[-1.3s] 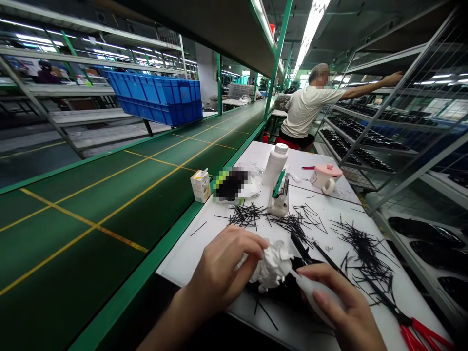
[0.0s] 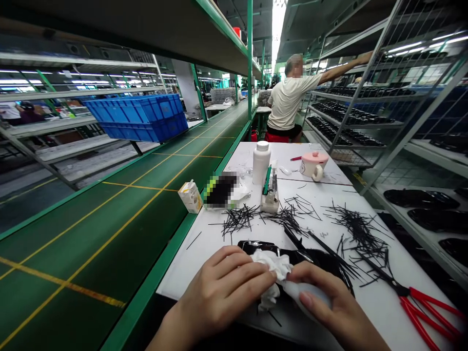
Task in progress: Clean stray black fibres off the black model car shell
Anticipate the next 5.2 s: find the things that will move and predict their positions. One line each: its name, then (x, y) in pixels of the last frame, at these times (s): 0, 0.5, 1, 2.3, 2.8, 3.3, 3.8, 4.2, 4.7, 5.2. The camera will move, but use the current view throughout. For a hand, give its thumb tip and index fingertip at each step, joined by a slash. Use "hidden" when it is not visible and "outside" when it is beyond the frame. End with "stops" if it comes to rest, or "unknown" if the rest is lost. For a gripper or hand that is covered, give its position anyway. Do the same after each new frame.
crumpled white tissue: (271, 273) (265, 278) (220, 229) hidden (217, 228) stops
small translucent squeeze bottle: (306, 295) (317, 306) (385, 296) (407, 258) stops
black model car shell: (301, 260) (301, 260) (301, 260) (301, 260) (301, 260) (292, 267) (292, 268) (293, 267) (292, 266) (258, 283)
left hand: (259, 286)/(275, 278) (240, 265)/(240, 287) (208, 220)/(203, 222) unknown
right hand: (295, 294)/(286, 284) (315, 308)/(301, 298) (370, 279)/(357, 275) (397, 260)/(401, 248) (362, 291)/(367, 270) (323, 312)/(315, 280) (336, 299)/(334, 272) (355, 305)/(357, 270) (322, 316)/(325, 271) (279, 341)/(261, 285)

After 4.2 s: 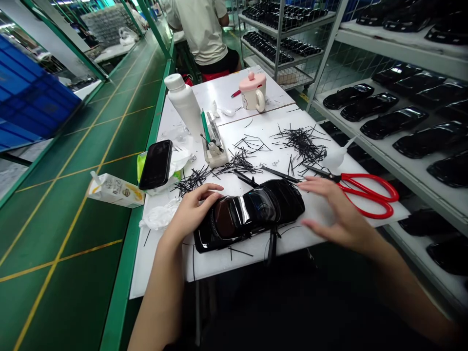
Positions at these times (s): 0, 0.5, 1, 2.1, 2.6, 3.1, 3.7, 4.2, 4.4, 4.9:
black model car shell: (249, 214) (242, 217) (212, 250) (254, 213) (240, 216) (242, 227) (245, 230) (242, 232) (242, 230) (251, 216)
black tweezers: (281, 175) (281, 175) (281, 175) (275, 177) (331, 169) (376, 252) (371, 257) (323, 264) (309, 266) (312, 272)
left hand: (221, 192)/(224, 191) (217, 248)/(211, 208) (212, 295)/(176, 270) (214, 236)/(219, 185) (210, 250)/(192, 194) (255, 259)/(184, 190) (251, 257)/(191, 202) (221, 267)/(198, 235) (224, 266)/(198, 239) (230, 254)/(218, 221)
right hand: (301, 217)/(298, 189) (274, 245)/(268, 209) (239, 292)/(221, 248) (284, 178)/(281, 178) (304, 185)/(304, 175) (319, 235)/(324, 235) (312, 233)/(317, 245) (286, 254)/(291, 266) (276, 261)/(280, 271) (276, 260)/(280, 270)

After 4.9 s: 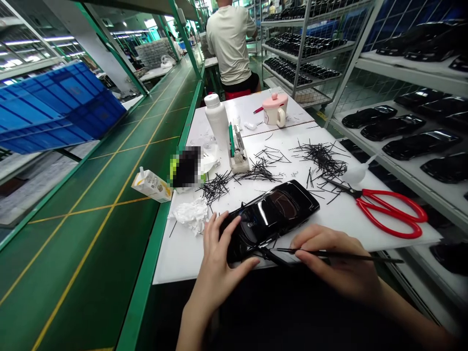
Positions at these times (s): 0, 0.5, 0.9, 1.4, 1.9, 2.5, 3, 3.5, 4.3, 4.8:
black tweezers: (338, 255) (352, 233) (381, 175) (328, 194) stops
left hand: (249, 251)/(240, 218) (284, 239)/(291, 225) (281, 241)/(283, 235) (275, 241)/(278, 236) (275, 240)/(279, 235) (285, 229)/(287, 216) (287, 228)/(287, 216) (288, 228)/(290, 217) (289, 230)/(291, 220) (294, 232)/(295, 221)
right hand: (299, 254)/(304, 261) (317, 236)/(322, 241) (341, 177)/(346, 190) (305, 168)/(298, 171) (300, 170)/(297, 174) (300, 215)/(301, 215) (298, 222)/(300, 222) (296, 223)/(297, 228) (294, 224)/(295, 228) (299, 228)/(299, 231)

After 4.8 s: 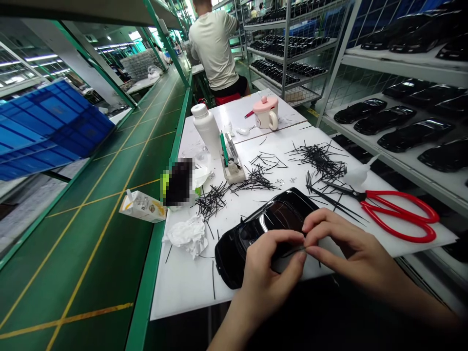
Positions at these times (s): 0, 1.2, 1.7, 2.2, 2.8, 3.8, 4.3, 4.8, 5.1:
thin black strip: (303, 247) (311, 236) hidden hidden hidden hidden hidden hidden (294, 260)
left hand: (303, 253)/(303, 241) (286, 244)/(297, 233) (289, 243)/(292, 235) (283, 245)/(290, 228) (282, 244)/(290, 225) (253, 238)/(257, 229) (253, 239)/(256, 229) (252, 240)/(256, 229) (261, 244)/(268, 238)
right hand: (307, 249)/(308, 252) (327, 250)/(330, 256) (299, 249)/(291, 240) (306, 249)/(301, 250) (294, 259)/(295, 266) (290, 262)/(280, 261) (288, 263)/(278, 262) (287, 262)/(278, 261) (301, 270)/(295, 271)

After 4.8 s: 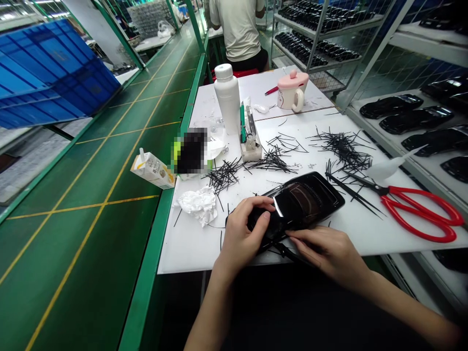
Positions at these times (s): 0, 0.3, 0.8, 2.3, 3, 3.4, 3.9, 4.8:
red-handled scissors: (401, 203) (401, 203) (401, 203) (391, 227) (367, 240) (365, 240) (365, 241) (400, 196)
thin black strip: hidden (303, 239) (337, 230) hidden (308, 213) (309, 214) (309, 215) hidden
left hand: (267, 213)/(272, 204) (277, 217)/(285, 212) (312, 233)/(328, 232) (299, 215)/(287, 225) (300, 216)/(286, 228) stops
right hand: (296, 239)/(286, 238) (311, 248)/(300, 249) (325, 231)/(313, 239) (387, 250)/(385, 219) (367, 253)/(364, 228) (365, 252)/(360, 228) (365, 253)/(359, 228) (399, 210)/(400, 187)

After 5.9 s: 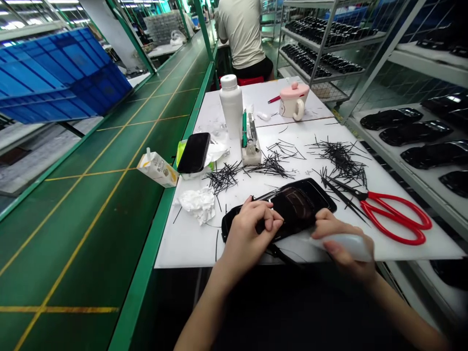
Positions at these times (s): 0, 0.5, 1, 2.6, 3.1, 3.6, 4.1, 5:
small translucent squeeze bottle: (345, 247) (316, 247) (317, 248) hidden (406, 169) stops
black tweezers: (346, 201) (346, 201) (346, 201) (346, 201) (383, 178) (376, 204) (367, 206) (427, 219)
left hand: (279, 222)/(266, 232) (279, 221)/(264, 230) (278, 220)/(264, 229) (292, 221)/(282, 231) (293, 225)/(288, 232) (292, 224)/(289, 234) (292, 224)/(289, 234) (296, 226)/(290, 236)
right hand: (322, 242)/(316, 244) (303, 237)/(301, 242) (303, 237)/(300, 242) unknown

